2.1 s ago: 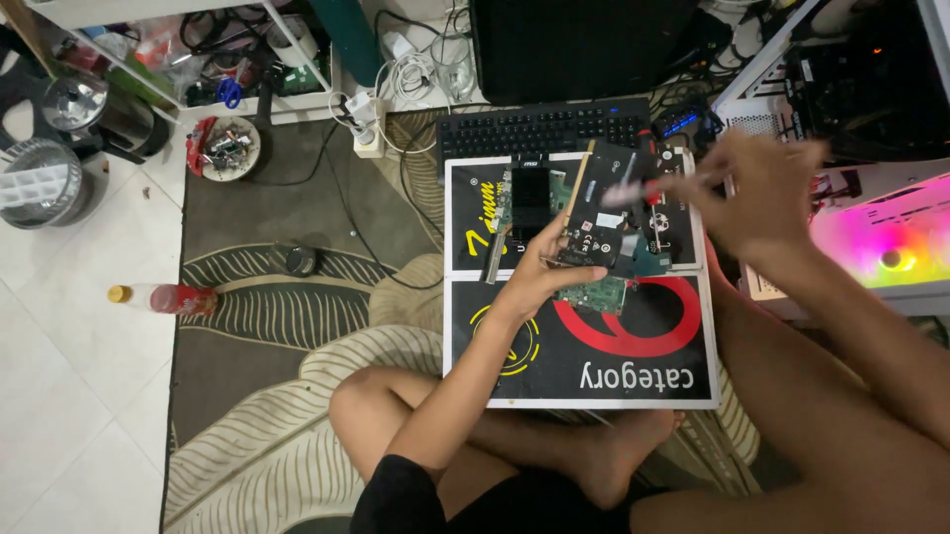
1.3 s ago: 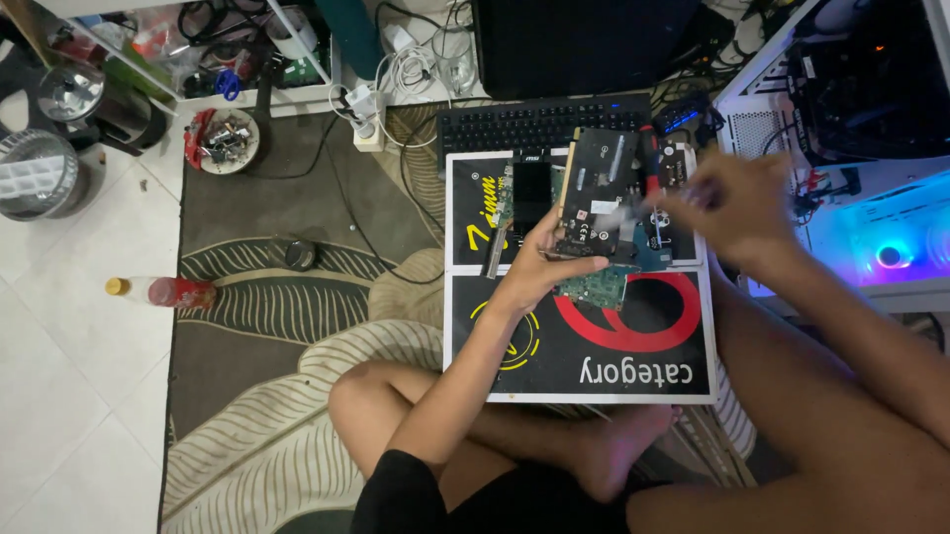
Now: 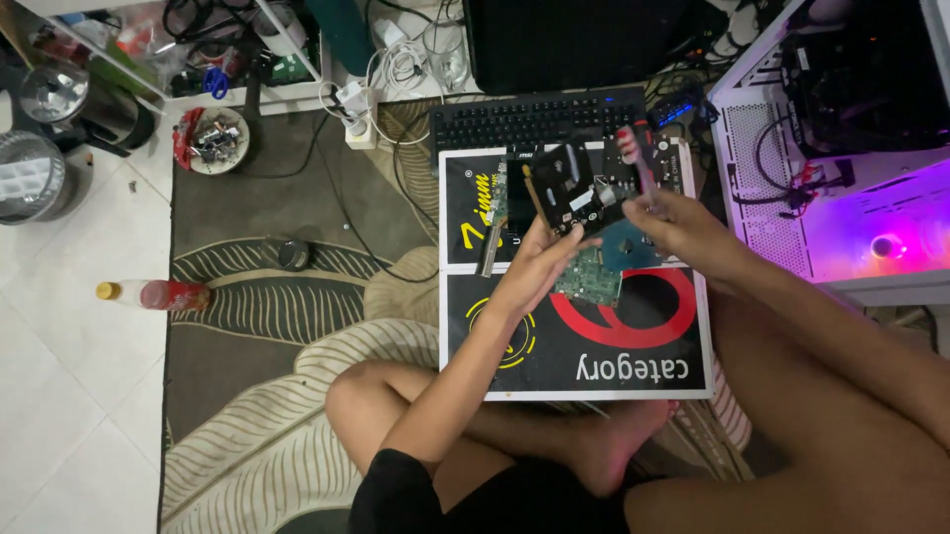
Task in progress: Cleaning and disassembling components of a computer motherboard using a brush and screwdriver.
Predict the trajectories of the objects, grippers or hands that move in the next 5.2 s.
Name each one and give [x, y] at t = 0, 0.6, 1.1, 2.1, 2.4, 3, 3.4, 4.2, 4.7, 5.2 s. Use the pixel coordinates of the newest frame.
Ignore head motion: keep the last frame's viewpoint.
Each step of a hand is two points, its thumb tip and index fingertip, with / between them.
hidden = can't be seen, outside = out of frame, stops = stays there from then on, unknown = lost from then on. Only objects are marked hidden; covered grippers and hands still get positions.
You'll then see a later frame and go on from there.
black graphics card: [573, 191] [606, 252] [583, 268] [591, 298] [613, 271] [620, 256] [614, 249] [569, 235] [572, 248] [571, 259]
toothbrush with red and white bristles: [643, 172] [627, 181] [608, 185] [632, 201] [656, 166] [634, 202] [648, 174] [613, 196] [617, 210] [617, 247]
left hand: [581, 231]/[578, 193] [570, 235]/[602, 218] [589, 235]/[596, 218] [599, 255]/[606, 229] [599, 250]/[603, 221] [596, 249]/[594, 205] [591, 279]/[603, 198] [599, 276]/[589, 193] [604, 268]/[580, 199] [588, 272]/[580, 212]
right hand: [629, 209]/[627, 215] [637, 224]/[619, 213] [643, 200]/[634, 191] [671, 204]/[660, 197] [691, 183]/[687, 174] [667, 205]/[659, 195] [682, 186]/[686, 182] [662, 211]/[638, 198] [646, 216]/[634, 214] [629, 251]/[627, 254]

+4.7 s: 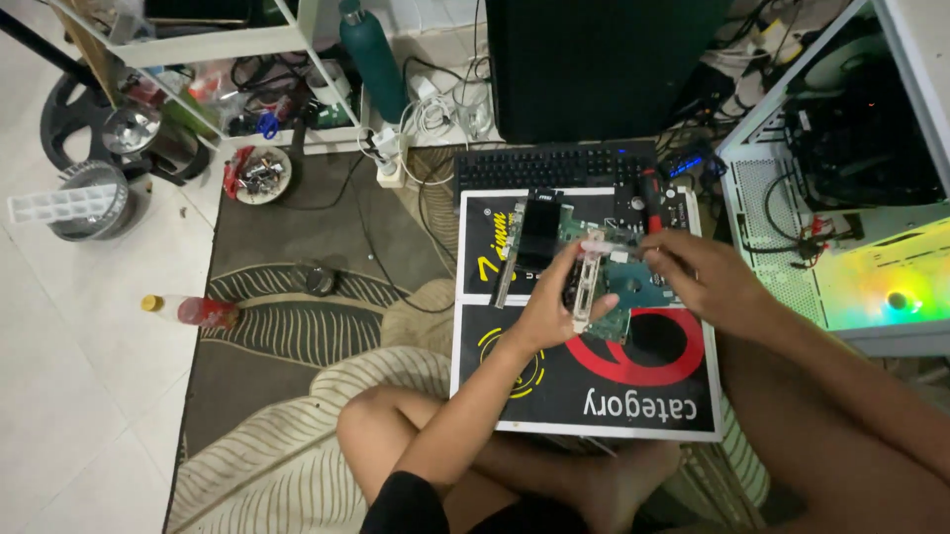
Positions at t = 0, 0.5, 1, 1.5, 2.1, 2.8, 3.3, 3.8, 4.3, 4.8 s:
toothbrush with red and white bristles: [626, 249] [626, 284] [605, 309] [604, 312] [626, 270] [611, 290] [623, 254] [633, 240] [625, 261] [606, 300]
left hand: [615, 304]/[593, 238] [599, 307]/[592, 250] [600, 310]/[588, 244] [602, 323]/[594, 250] [601, 298]/[593, 259] [615, 299]/[599, 248] [611, 300]/[593, 246] [608, 294]/[598, 246] [616, 305]/[595, 248] [615, 300]/[594, 246]
right hand: [654, 256]/[643, 254] [638, 288]/[637, 292] [618, 312]/[620, 305] [611, 308]/[611, 305] [614, 276]/[630, 276] [616, 293]/[631, 301] [636, 259]/[646, 266] [637, 247]/[654, 249] [636, 270]/[639, 271] [611, 295]/[625, 307]

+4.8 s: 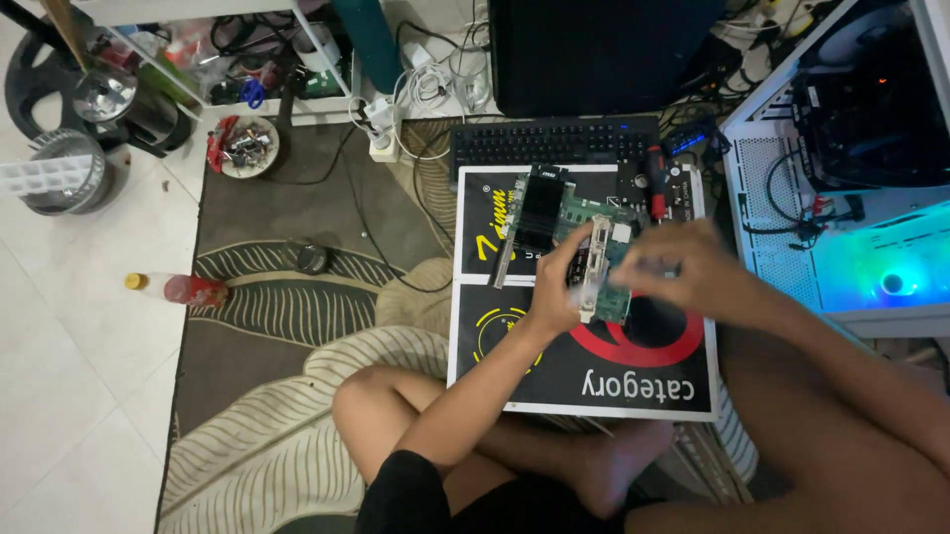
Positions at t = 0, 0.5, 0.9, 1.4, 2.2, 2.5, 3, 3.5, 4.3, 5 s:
toothbrush with red and white bristles: [615, 280] [612, 301] [624, 268] [621, 276] [639, 221] [642, 226] [631, 224] [631, 260] [623, 260] [623, 273]
left hand: [622, 280]/[602, 224] [617, 296]/[602, 222] [608, 280]/[597, 222] [609, 285]/[595, 225] [614, 281]/[603, 224] [608, 274]/[600, 224] [603, 282]/[590, 226] [606, 283]/[594, 227] [601, 270]/[600, 230] [616, 286]/[596, 230]
right hand: [620, 275]/[634, 288] [619, 301]/[629, 298] [642, 271]/[644, 266] [632, 280]/[640, 270] [651, 230]/[664, 237] [654, 232]/[663, 236] [661, 246]/[656, 231] [658, 271]/[650, 274] [652, 271]/[635, 258] [647, 295]/[630, 284]

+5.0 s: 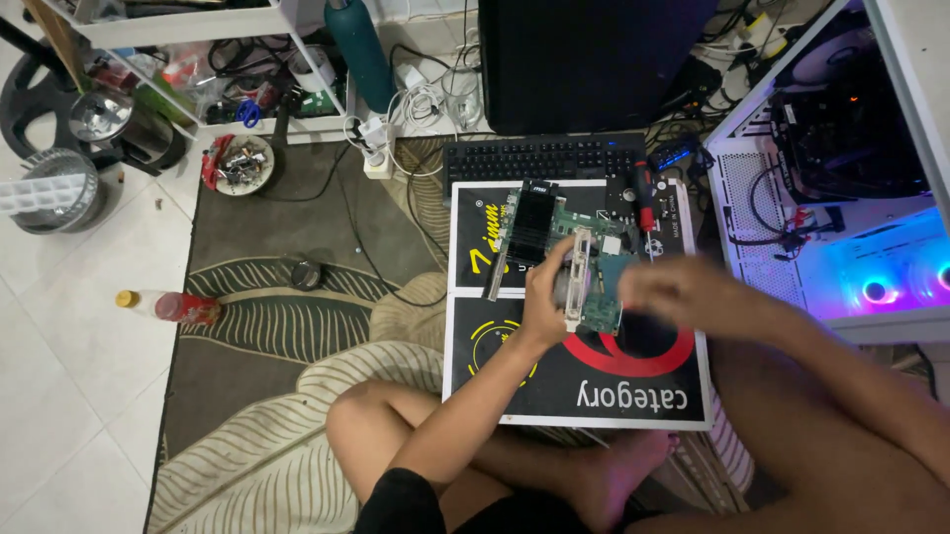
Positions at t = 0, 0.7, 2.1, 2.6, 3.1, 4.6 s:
toothbrush with red and white bristles: [613, 282] [617, 264] [615, 242] [624, 240] [609, 284] [604, 308]
left hand: [607, 295]/[587, 240] [607, 293]/[589, 242] [600, 291]/[590, 248] [590, 284]/[582, 236] [599, 299]/[590, 240] [587, 279]/[585, 236]
right hand: [637, 304]/[621, 293] [640, 276]/[628, 277] [645, 248]/[639, 258] [658, 247]/[653, 249] [645, 288]/[633, 288] [641, 309]/[629, 318]

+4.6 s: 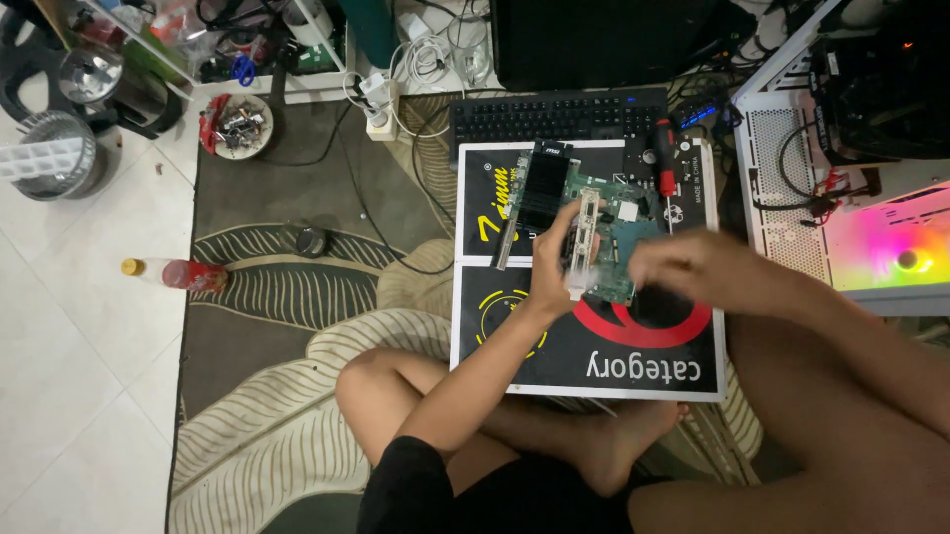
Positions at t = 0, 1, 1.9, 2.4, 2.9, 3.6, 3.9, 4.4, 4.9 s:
toothbrush with red and white bristles: [615, 276] [633, 213] [642, 237] [639, 223] [620, 261] [642, 202] [646, 197] [636, 250] [619, 285]
left hand: [597, 245]/[596, 199] [611, 262]/[603, 204] [618, 251]/[614, 200] [603, 245]/[597, 202] [624, 258]/[606, 205] [611, 248]/[603, 206] [634, 261]/[617, 202] [627, 260]/[608, 207] [637, 281]/[612, 204]
right hand: [654, 276]/[641, 286] [661, 210]/[657, 217] [643, 238]/[667, 243] [646, 221]/[672, 224] [620, 257]/[647, 254] [646, 204]/[674, 208] [649, 192]/[680, 203] [625, 251]/[654, 258] [619, 282]/[643, 270]

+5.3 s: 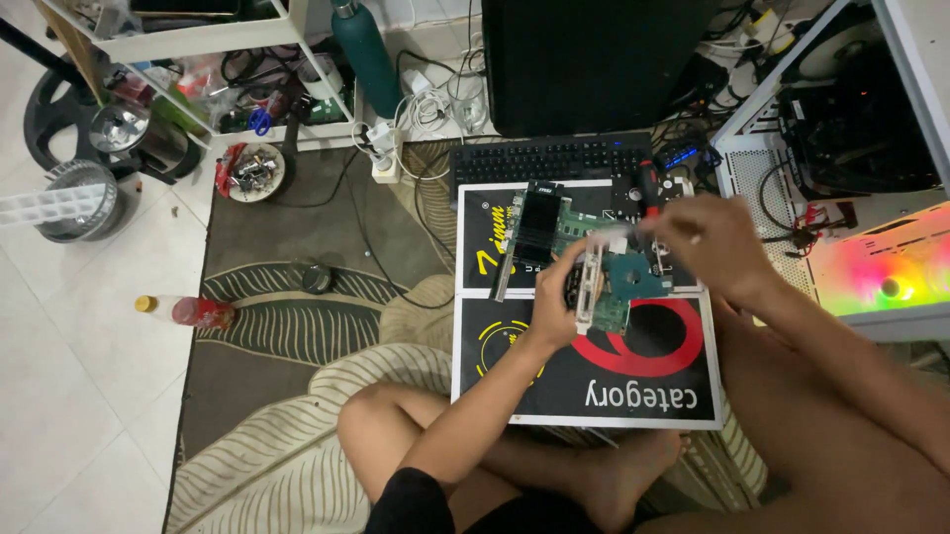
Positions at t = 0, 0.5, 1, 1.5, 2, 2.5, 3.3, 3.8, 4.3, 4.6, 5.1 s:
black graphics card: [586, 285] [581, 280] [596, 272] [608, 274] [624, 284] [584, 291] [570, 280] [572, 281] stops
toothbrush with red and white bristles: [632, 230] [624, 242] [639, 240] [617, 258] [688, 188] [669, 199] [616, 260] [624, 235] [627, 251] [616, 228] [612, 247]
left hand: [605, 279]/[600, 242] [597, 268]/[596, 238] [616, 275]/[584, 216] [626, 304]/[604, 228] [625, 277]/[588, 211] [589, 265]/[610, 226] [517, 219]/[581, 214] [520, 227]/[581, 217] [523, 229]/[584, 222] stops
right hand: [647, 224]/[658, 239] [639, 257]/[629, 267] [631, 289]/[641, 277] [626, 311]/[642, 291] [663, 242]/[678, 236] [666, 238]/[678, 236] [654, 276]/[647, 260] [667, 244]/[664, 244] [654, 261]/[646, 259] [655, 246]/[647, 247] [655, 259]/[641, 258]

